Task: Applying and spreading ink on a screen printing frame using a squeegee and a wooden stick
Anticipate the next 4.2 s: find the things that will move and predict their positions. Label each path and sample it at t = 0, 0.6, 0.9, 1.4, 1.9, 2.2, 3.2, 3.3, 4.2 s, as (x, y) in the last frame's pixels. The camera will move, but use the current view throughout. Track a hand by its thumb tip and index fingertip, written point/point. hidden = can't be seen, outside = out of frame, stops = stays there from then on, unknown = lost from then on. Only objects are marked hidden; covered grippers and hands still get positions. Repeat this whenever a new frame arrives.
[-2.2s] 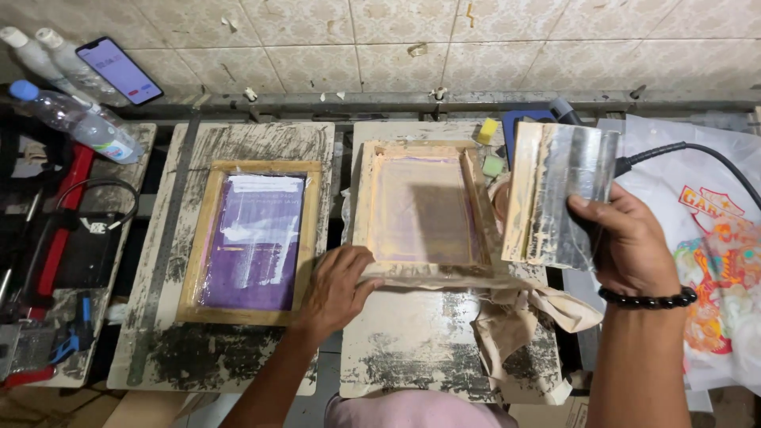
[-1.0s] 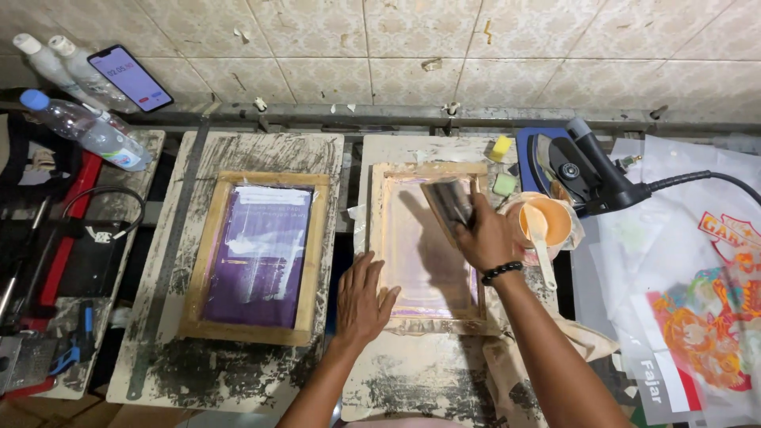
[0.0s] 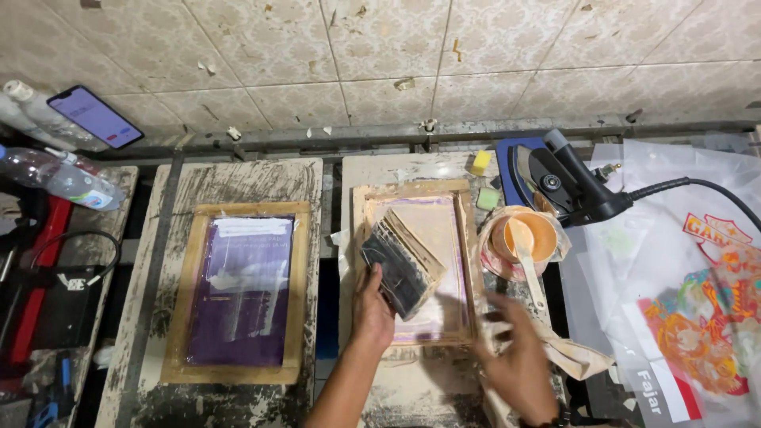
metal-handled squeegee: (402, 264) (396, 280) (397, 288) (397, 298) (394, 300) (389, 300) (380, 291) (380, 291) (339, 280)
flat wooden ink stick: (527, 263) (562, 245) (539, 235) (481, 249) (479, 250) (478, 258) (466, 328) (466, 328) (444, 248)
left hand: (377, 265)/(380, 252) (367, 268)/(362, 250) (370, 273)/(360, 251) (366, 277)/(355, 254) (364, 276)/(357, 252) (359, 275)/(350, 252) (350, 268)/(351, 247) (350, 267)/(355, 249) (310, 268)/(310, 255)
right hand: (471, 340)/(484, 293) (576, 293)/(582, 276) (580, 278)/(579, 293) (533, 270)/(527, 265) (531, 269)/(538, 279) (529, 277)/(529, 281) (517, 344)/(501, 330) (517, 346)/(502, 331) (459, 290)/(459, 262)

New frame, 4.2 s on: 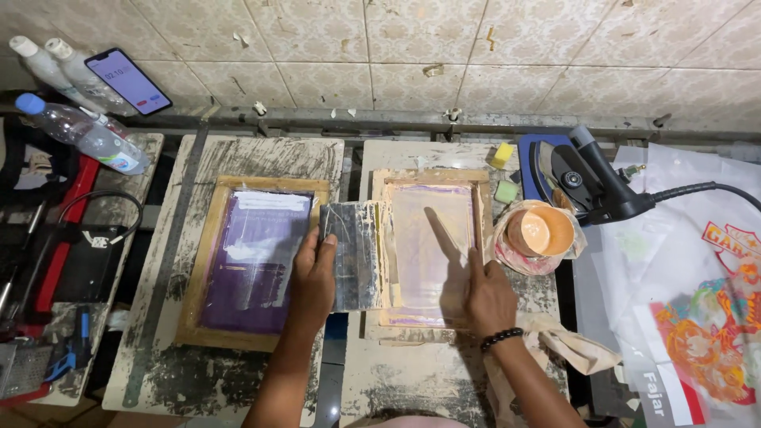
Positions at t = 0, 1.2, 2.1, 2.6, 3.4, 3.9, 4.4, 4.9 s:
metal-handled squeegee: (356, 256) (356, 268) (365, 276) (365, 277) (373, 277) (358, 279) stops
flat wooden ink stick: (458, 238) (447, 269) (449, 245) (458, 249) (476, 268) (438, 258) (409, 249) (417, 250)
left hand: (329, 241)/(329, 229) (329, 250)/(322, 236) (337, 257)/(331, 243) (337, 256)/(330, 243) (345, 256)/(335, 239) (330, 260)/(334, 246) stops
right hand: (469, 280)/(471, 252) (482, 319)/(467, 289) (447, 276)/(455, 284) (457, 287)/(465, 286) (498, 320)/(510, 309) (455, 290)/(459, 274) (430, 286)/(421, 263) (438, 312)/(429, 276)

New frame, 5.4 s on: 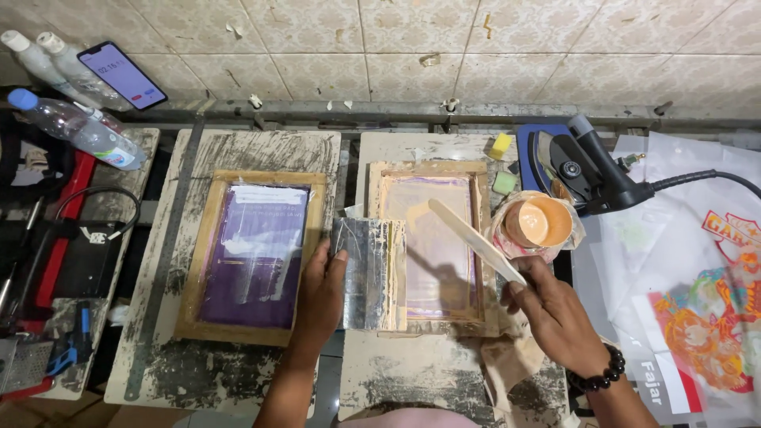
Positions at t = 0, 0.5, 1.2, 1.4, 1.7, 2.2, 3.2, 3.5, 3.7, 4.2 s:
metal-handled squeegee: (369, 275) (384, 276) (385, 271) (383, 267) (371, 252) stops
flat wooden ink stick: (478, 243) (467, 240) (466, 283) (463, 295) (452, 331) (474, 294) (481, 283) (479, 250) (471, 239) (462, 229)
left hand: (342, 252)/(345, 239) (359, 250)/(358, 231) (360, 245)/(358, 228) (357, 241)/(363, 229) (343, 231)/(336, 221) (340, 221)/(332, 207) (338, 222)/(335, 210) (342, 222)/(330, 209) (339, 224)/(331, 210) (338, 228)/(340, 218)
right hand: (516, 283)/(508, 279) (514, 268)/(503, 244) (516, 309)/(501, 285) (515, 322)/(501, 295) (495, 349)/(486, 337) (516, 315)/(505, 298) (512, 308)/(505, 300) (512, 293)/(504, 270) (488, 283)/(489, 262) (467, 280)/(469, 251)

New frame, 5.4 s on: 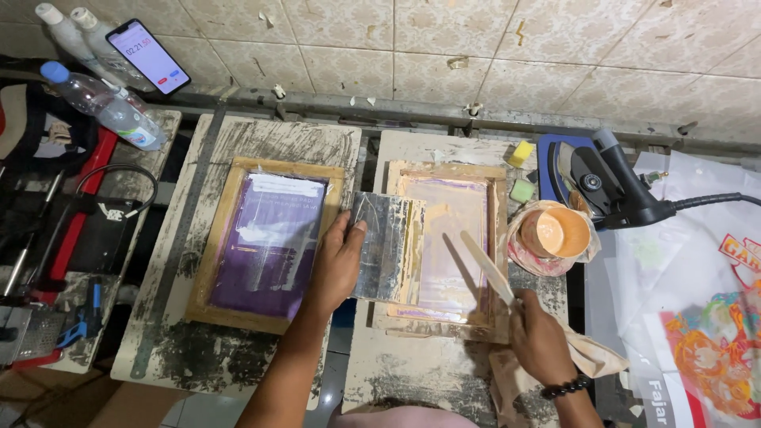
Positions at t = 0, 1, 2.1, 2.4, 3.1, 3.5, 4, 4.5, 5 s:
metal-handled squeegee: (385, 248) (402, 257) (408, 255) (411, 256) (399, 247) (381, 244) (385, 252) (389, 250) (401, 255)
flat wooden ink stick: (489, 269) (513, 240) (501, 235) (496, 229) (474, 299) (502, 271) (473, 235) (470, 259) (577, 247)
left hand: (360, 222)/(352, 207) (378, 228)/(378, 215) (382, 224)/(387, 211) (386, 224)/(375, 208) (375, 219)/(364, 206) (360, 219)/(349, 208) (359, 230)/(363, 223) (364, 225)/(350, 212) (379, 236)/(359, 222)
right hand: (514, 311)/(512, 301) (555, 274)/(560, 281) (547, 268)/(545, 251) (541, 263)/(535, 242) (529, 327)/(514, 300) (536, 304)/(529, 290) (479, 294)/(480, 254) (489, 313)/(478, 281) (595, 288)/(587, 277)

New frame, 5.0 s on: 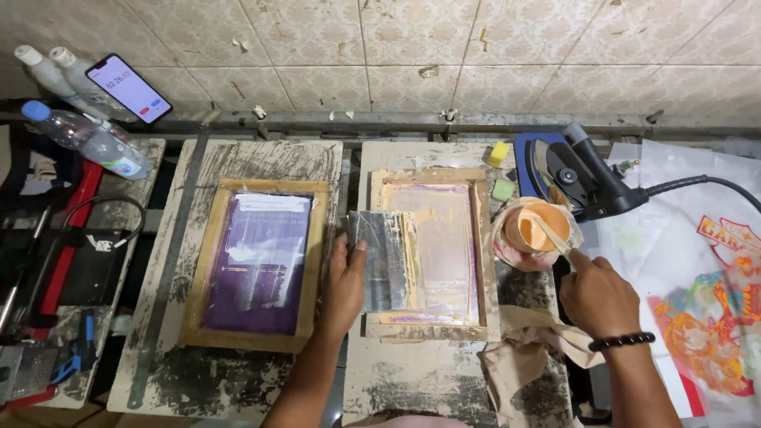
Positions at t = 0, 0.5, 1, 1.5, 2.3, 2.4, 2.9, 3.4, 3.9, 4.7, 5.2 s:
metal-handled squeegee: (385, 262) (395, 269) (413, 262) (434, 213) (429, 226) (430, 240) (432, 245) (427, 226) (430, 222) (426, 260) (429, 238)
flat wooden ink stick: (555, 239) (538, 239) (544, 250) stops
left hand: (360, 244)/(342, 233) (378, 255)/(361, 241) (418, 263)/(392, 259) (389, 280)/(381, 270) (393, 286)/(389, 276) (393, 285)/(389, 276) (391, 286)/(388, 277) stops
right hand: (575, 278)/(568, 267) (539, 265)/(555, 248) (446, 313)/(428, 265) (466, 232)/(457, 228) (448, 239)/(433, 228) (452, 256)/(431, 240) (452, 260)/(432, 236) (442, 236)/(435, 235) (440, 232)/(434, 217) (443, 262)/(433, 260) (439, 254)/(431, 232)

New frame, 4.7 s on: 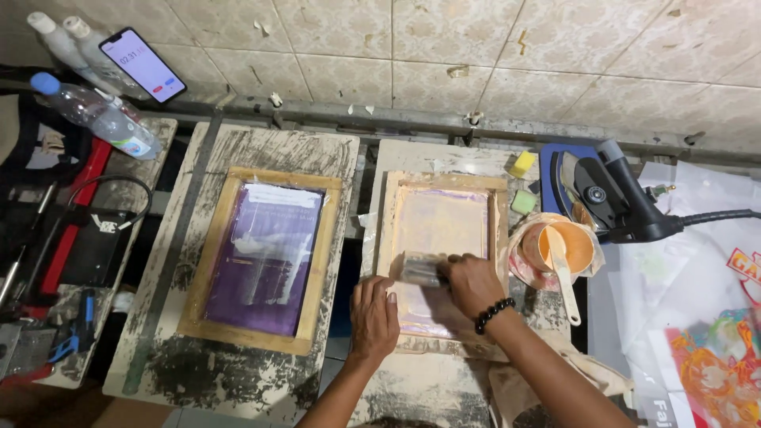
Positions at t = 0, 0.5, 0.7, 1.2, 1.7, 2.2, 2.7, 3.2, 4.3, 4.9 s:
metal-handled squeegee: (435, 270) (440, 247) (436, 267) (438, 270) (438, 249) (439, 221) (435, 269) (442, 266) (434, 306) (469, 262)
right hand: (452, 274)/(442, 271) (449, 265)/(443, 242) (452, 260)/(454, 272) (456, 273)/(447, 270) (447, 267)/(442, 248) (455, 223)/(448, 225) (459, 269)/(455, 277) (453, 259)/(449, 267) (455, 315)/(455, 314) (479, 277)/(484, 261)

